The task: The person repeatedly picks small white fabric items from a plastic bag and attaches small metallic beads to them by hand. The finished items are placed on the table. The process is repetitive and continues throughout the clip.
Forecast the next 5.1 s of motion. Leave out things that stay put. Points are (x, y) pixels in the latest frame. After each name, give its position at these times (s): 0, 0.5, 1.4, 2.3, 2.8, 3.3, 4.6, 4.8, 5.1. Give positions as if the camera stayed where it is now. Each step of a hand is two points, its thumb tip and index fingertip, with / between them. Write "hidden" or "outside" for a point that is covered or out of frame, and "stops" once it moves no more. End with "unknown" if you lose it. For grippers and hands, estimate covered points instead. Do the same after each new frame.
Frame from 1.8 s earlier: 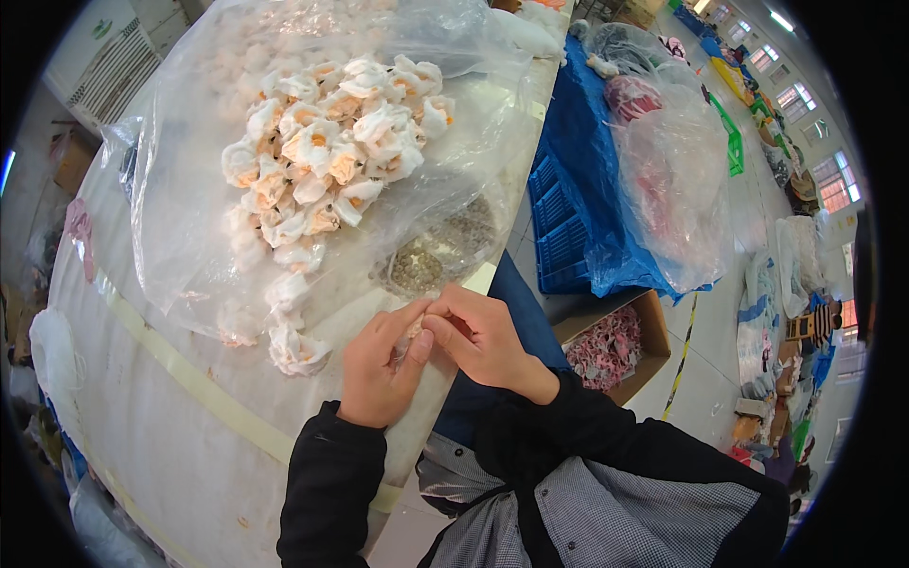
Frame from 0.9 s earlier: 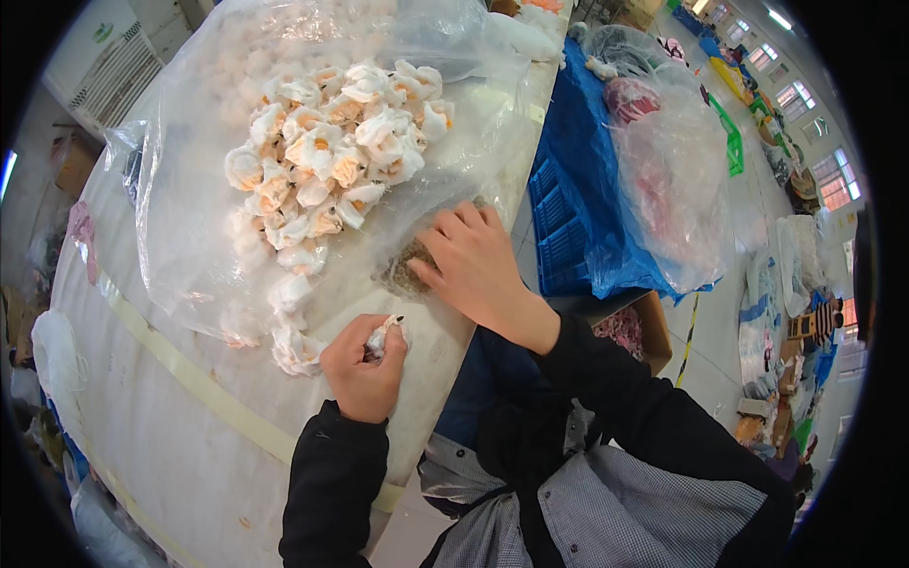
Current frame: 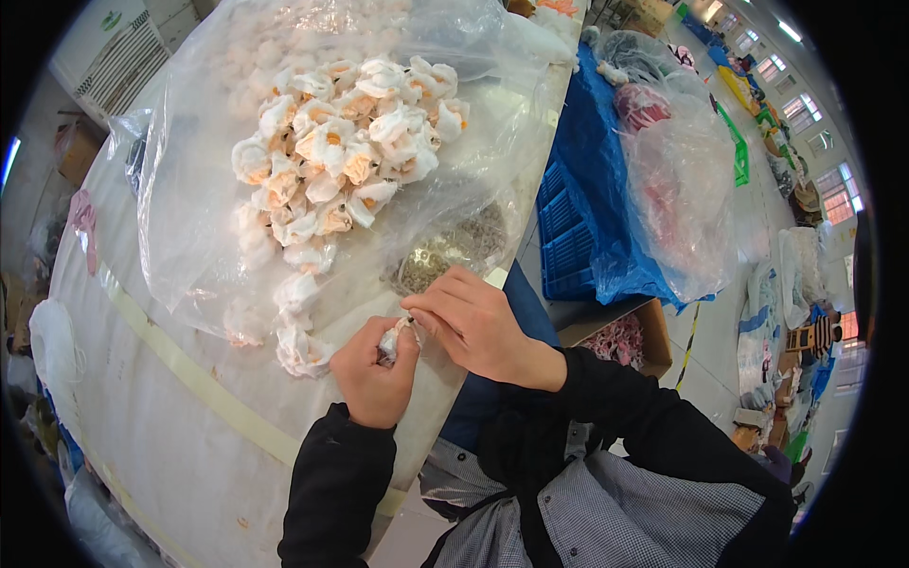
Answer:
small white and peach fabric piece: (391, 341) (390, 341) (404, 348) (397, 348) (397, 302) (389, 299) (391, 307) (383, 303) (379, 303)
left hand: (409, 330)/(401, 328) (407, 328)/(402, 328) (417, 336)/(414, 334) (414, 340)/(409, 337) (393, 338)/(346, 279) (394, 326)/(345, 272) (392, 327)/(393, 311) (382, 318)/(379, 301) (393, 328)/(386, 300)
right hand: (417, 319)/(407, 302) (421, 327)/(413, 310) (430, 338)/(431, 328) (424, 344)/(422, 331) (424, 302)/(429, 293) (413, 298)/(420, 288) (409, 300)/(419, 292) (412, 304)/(417, 292) (406, 317)/(406, 299)

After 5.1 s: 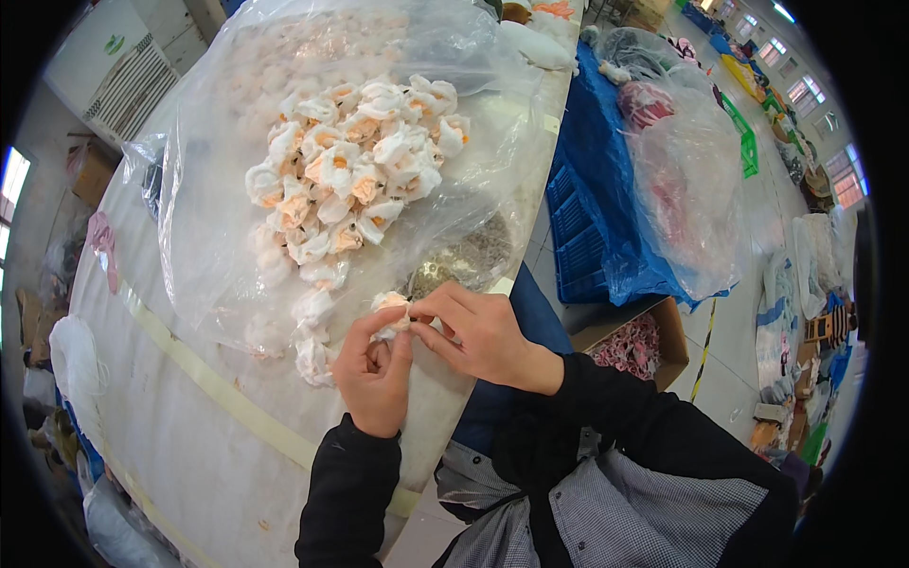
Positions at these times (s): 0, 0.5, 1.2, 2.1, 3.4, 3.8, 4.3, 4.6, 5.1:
small white and peach fabric piece: (391, 315) (421, 363) (408, 347) (421, 324) (406, 375) (350, 361) (283, 156) (287, 143) hidden
left hand: (405, 338)/(397, 312) (429, 357)/(429, 336) (418, 344)/(412, 335) (428, 328)/(428, 328) (418, 370)/(417, 354) (364, 346)/(368, 332) (284, 156)/(291, 147) (288, 156)/(269, 125) (365, 195)/(325, 145)
right hand: (416, 328)/(416, 311) (436, 343)/(438, 336) (465, 270)/(463, 264) (431, 289)/(438, 288) (422, 362)/(421, 353) (429, 387)/(439, 382) (412, 370)/(421, 366) stops

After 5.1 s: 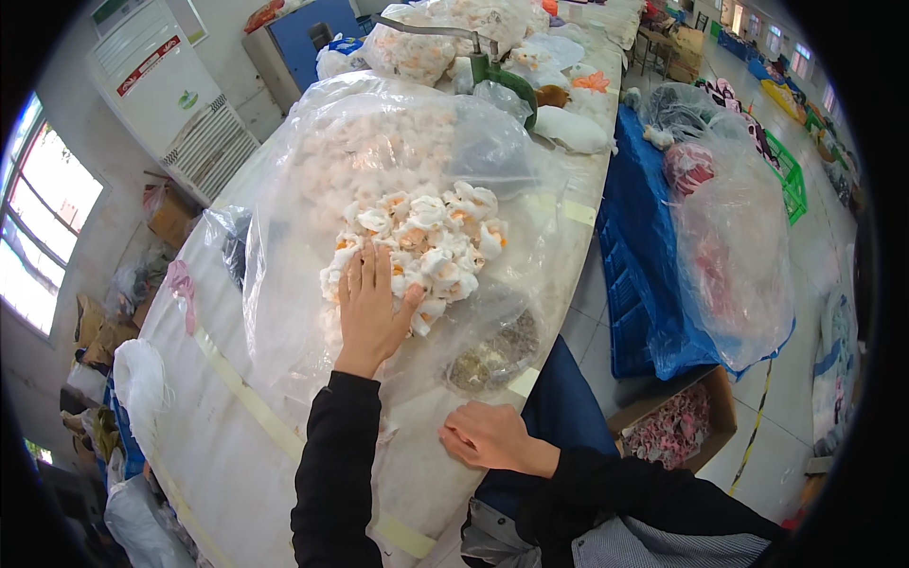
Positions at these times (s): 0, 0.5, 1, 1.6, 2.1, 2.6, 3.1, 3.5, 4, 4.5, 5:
large clear plastic bag: (398, 227) (398, 227) (398, 227) (383, 225) (369, 222) (378, 227) (389, 224) (388, 224) (384, 214) (393, 206) (392, 215)
pile of white and peach fabric pieces: (412, 257) (413, 256) (407, 245) (399, 248) (382, 238) (387, 234) (404, 231) (407, 237) (400, 218) (399, 207) (406, 226)
left hand: (416, 290)/(381, 245) (403, 271)/(375, 233) (439, 250)/(419, 218) (411, 236)/(405, 206) (380, 187)/(380, 176) (384, 189)/(375, 168) (393, 247)/(382, 183) (379, 236)/(391, 191) (363, 188)/(357, 157) (336, 169)/(344, 118) (357, 201)/(343, 146)
right hand: (445, 434)/(458, 434) (443, 429)/(451, 427) (439, 437)/(449, 435) (438, 456)/(452, 456) (433, 455)/(447, 453) (433, 444)/(450, 444) (435, 438)/(450, 437) (436, 440)/(454, 439) (433, 433)/(444, 431) stops

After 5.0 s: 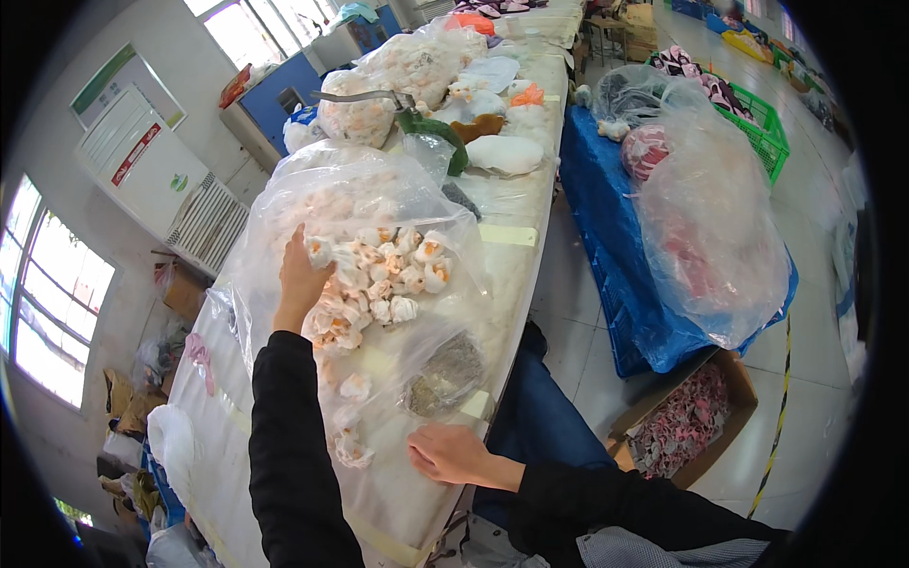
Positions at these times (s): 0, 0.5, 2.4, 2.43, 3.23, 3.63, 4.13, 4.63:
small white and peach fabric piece: hidden hidden (380, 395) (383, 397) (444, 427) (435, 431) stops
left hand: (323, 266)/(301, 222) (376, 302)/(358, 268) (370, 407)/(369, 379) (370, 410)/(369, 382) (419, 435)/(424, 443) (430, 451)/(413, 413) (430, 452)/(430, 439) (429, 456)/(434, 437)
right hand: (412, 452)/(417, 450) (414, 455)/(419, 450) (424, 452)/(426, 451) (423, 453)/(425, 452) (455, 416)/(466, 417) (448, 423)/(457, 417) (439, 423)/(447, 416) (438, 421)/(448, 416)

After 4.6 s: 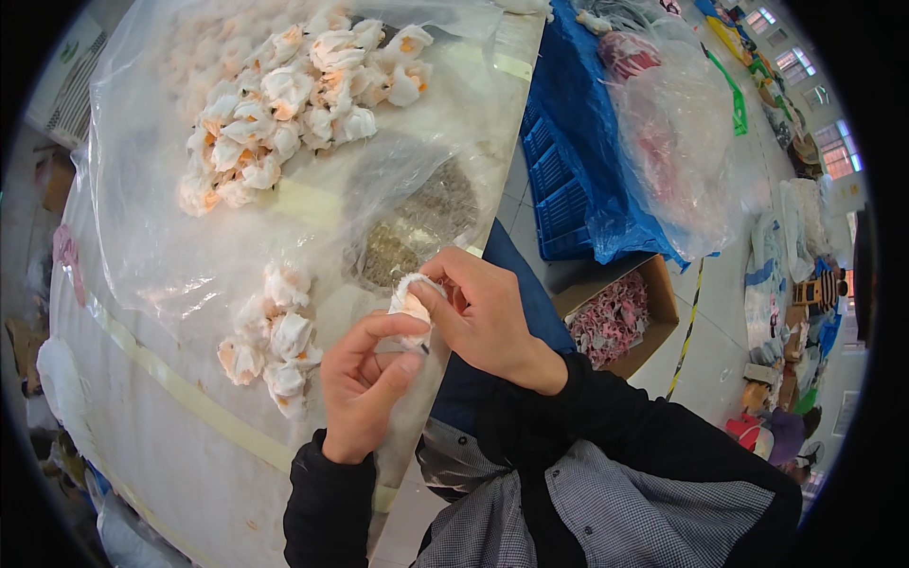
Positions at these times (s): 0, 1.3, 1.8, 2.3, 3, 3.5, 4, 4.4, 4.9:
small white and peach fabric piece: (412, 310) (391, 353) (380, 340) (378, 334) (352, 341) (364, 338) (365, 339) (370, 341) (374, 343)
left hand: (409, 355)/(415, 323) (404, 348)/(391, 350) (384, 335)/(374, 341) (385, 330)/(375, 337) (354, 334)/(346, 338) (379, 330)/(367, 333) (383, 330)/(373, 336) (388, 331)/(375, 338) (392, 333)/(380, 338)
right hand: (413, 296)/(428, 287) (409, 336)/(420, 327) (401, 259)/(398, 252) (398, 256)/(400, 253) (398, 321)/(393, 305) (375, 323)/(369, 318) (383, 325)/(378, 312) (389, 329)/(383, 324) (394, 331)/(391, 324)

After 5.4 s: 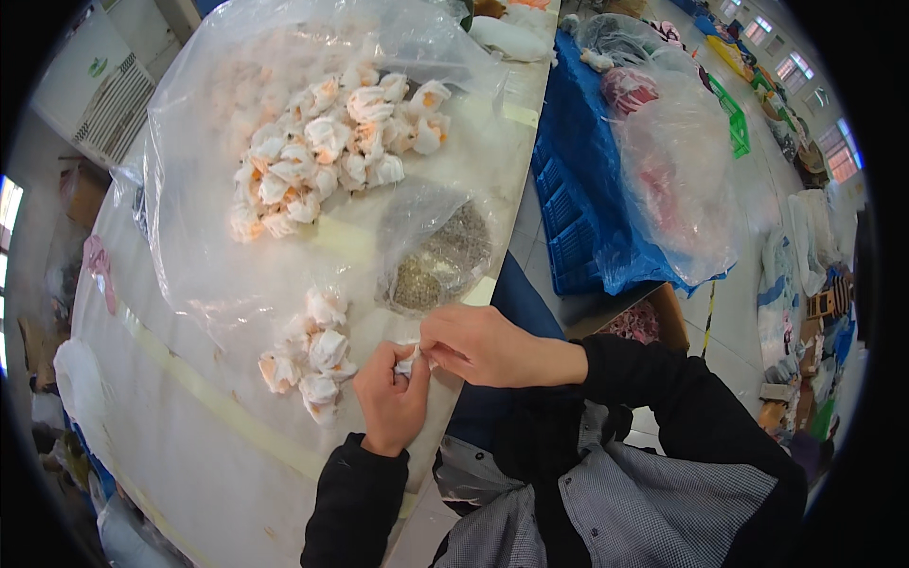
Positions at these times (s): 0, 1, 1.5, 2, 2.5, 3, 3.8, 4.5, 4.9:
small white and peach fabric piece: (408, 359) (391, 326) (403, 337) (417, 345) (422, 359) (416, 359) stops
left hand: (423, 356)/(411, 357) (400, 357)/(387, 337) (398, 349)/(379, 336) (427, 359)/(418, 335) (425, 358)/(426, 345) (412, 354)/(413, 343) (403, 350)/(402, 339) (409, 356)/(407, 340) (410, 357)/(410, 348)
right hand: (432, 357)/(434, 348) (434, 331)/(428, 320) (422, 354)/(423, 336) (432, 351)/(432, 340) (432, 355)/(436, 345) (431, 318)/(435, 312) (419, 334)/(417, 330) (423, 350)/(423, 340) (418, 353)/(423, 343)

